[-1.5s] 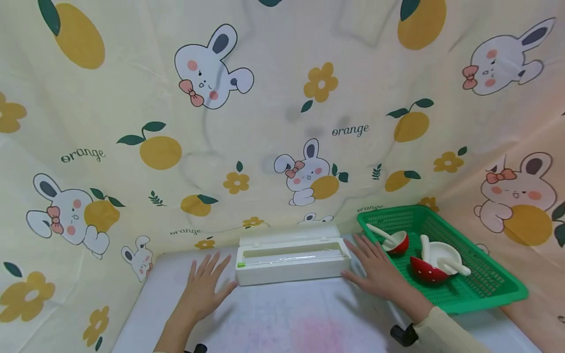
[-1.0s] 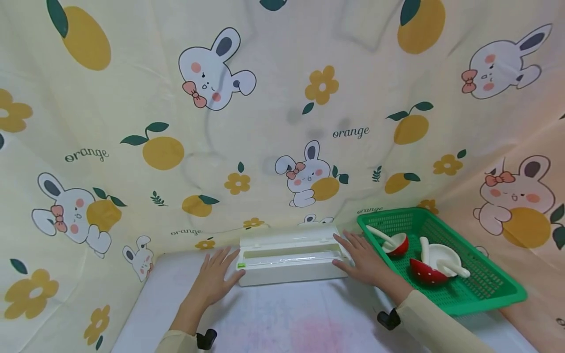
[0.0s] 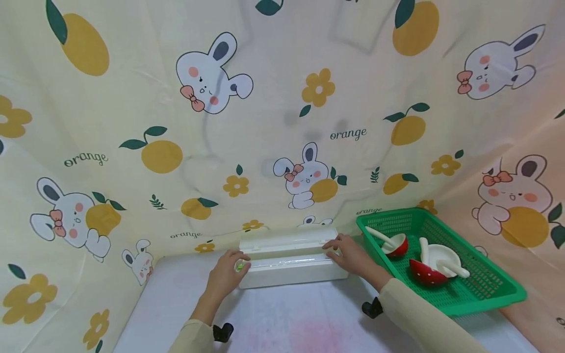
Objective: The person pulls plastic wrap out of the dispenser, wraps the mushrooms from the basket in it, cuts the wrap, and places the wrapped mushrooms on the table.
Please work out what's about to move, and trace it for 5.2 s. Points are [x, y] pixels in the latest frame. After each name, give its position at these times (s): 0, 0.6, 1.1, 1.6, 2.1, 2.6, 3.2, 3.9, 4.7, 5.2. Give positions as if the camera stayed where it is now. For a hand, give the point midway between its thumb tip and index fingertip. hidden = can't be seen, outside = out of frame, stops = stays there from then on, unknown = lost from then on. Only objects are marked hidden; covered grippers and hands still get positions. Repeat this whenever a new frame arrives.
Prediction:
clear plastic wrap sheet: [288, 261] [288, 260] [288, 260] [288, 258] [289, 256] [289, 253] [289, 248] [289, 243] [289, 239] [288, 236]
left hand: [256, 262] [256, 262] [255, 261] [253, 257] [252, 252] [251, 247] [251, 238] [249, 228] [246, 219] [244, 212]
right hand: [330, 252] [328, 253] [330, 251] [334, 246] [335, 243] [336, 235] [338, 229] [339, 221] [341, 210] [341, 202]

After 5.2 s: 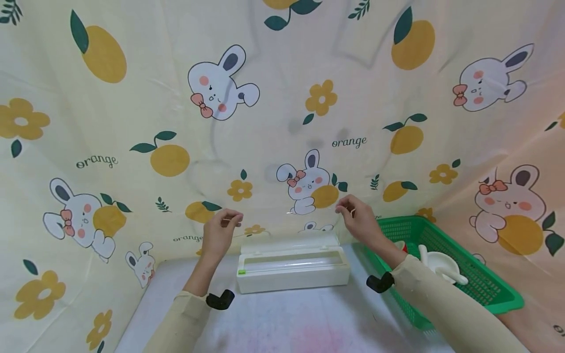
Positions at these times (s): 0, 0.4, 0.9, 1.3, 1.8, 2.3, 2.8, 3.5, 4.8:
clear plastic wrap sheet: [290, 239] [290, 236] [290, 234] [291, 239] [294, 249] [296, 265] [298, 289] [299, 309] [301, 315]
left hand: [247, 216] [246, 212] [245, 209] [243, 218] [243, 238] [243, 268] [247, 312] outside outside
right hand: [342, 207] [343, 203] [345, 200] [348, 205] [357, 222] [363, 255] [364, 292] [361, 334] [362, 351]

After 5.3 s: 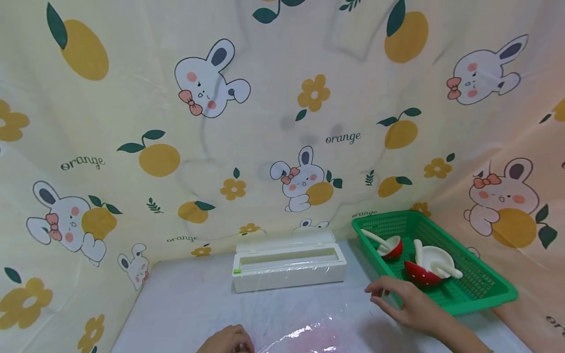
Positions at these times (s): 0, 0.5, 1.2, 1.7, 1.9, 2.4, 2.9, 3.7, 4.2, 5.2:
red spotted toy mushroom with white stem: [422, 271] [417, 269] [420, 271] [420, 273] [420, 273] [417, 272] [412, 262] [381, 244] [338, 258] [289, 303]
right hand: [373, 297] [400, 264] [416, 270] [418, 272] [419, 272] [415, 273] [411, 262] [382, 242] [342, 254] [292, 295]

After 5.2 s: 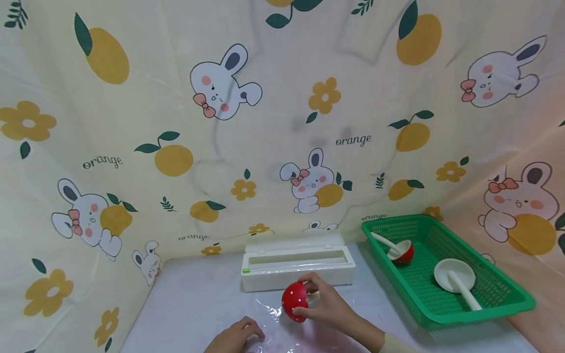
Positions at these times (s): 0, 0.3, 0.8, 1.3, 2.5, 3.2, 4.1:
clear plastic wrap sheet: [303, 319] [302, 319] [302, 320] [303, 318] [301, 303] [309, 310] [307, 307]
left hand: [269, 349] outside [263, 352] [267, 331] [281, 294] [285, 301] [284, 301]
right hand: [301, 295] [297, 301] [294, 301] [296, 295] [314, 295] [352, 334] [345, 331]

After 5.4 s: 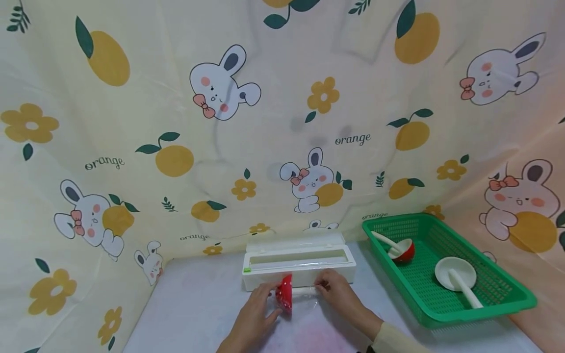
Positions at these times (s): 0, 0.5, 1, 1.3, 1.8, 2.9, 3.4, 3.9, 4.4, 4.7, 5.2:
clear plastic wrap sheet: [298, 290] [299, 288] [301, 285] [302, 279] [303, 274] [301, 266] [301, 260] [299, 256] [299, 252] [299, 250] [300, 246]
red spotted toy mushroom with white stem: [290, 292] [291, 293] [292, 288] [293, 283] [292, 275] [288, 263] [288, 257] [285, 250] [285, 241] [284, 238] [284, 232]
left hand: [287, 298] [290, 293] [291, 288] [291, 284] [287, 278] [289, 264] [288, 257] [285, 250] [285, 241] [284, 238] [284, 233]
right hand: [321, 288] [319, 295] [322, 291] [324, 284] [322, 273] [318, 264] [318, 261] [317, 251] [317, 243] [317, 239] [318, 234]

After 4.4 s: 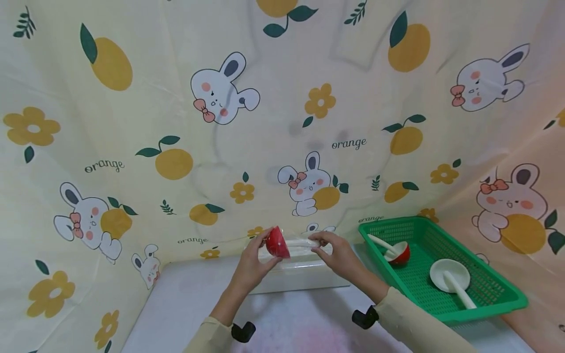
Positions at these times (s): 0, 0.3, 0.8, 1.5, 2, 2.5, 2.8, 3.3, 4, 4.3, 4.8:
clear plastic wrap sheet: [297, 254] [297, 252] [297, 248] [297, 248] [299, 257] [299, 264] [298, 268] [296, 269] [294, 263] [294, 261] [295, 255]
red spotted toy mushroom with white stem: [282, 243] [282, 240] [282, 235] [282, 234] [284, 255] [284, 266] [284, 268] [284, 269] [284, 263] [283, 261] [283, 252]
left hand: [283, 243] [282, 240] [282, 235] [281, 236] [283, 253] [282, 262] [283, 264] [280, 265] [281, 264] [281, 260] [280, 253]
right hand: [315, 245] [315, 241] [315, 236] [316, 235] [316, 252] [313, 265] [311, 269] [311, 270] [308, 262] [309, 260] [309, 251]

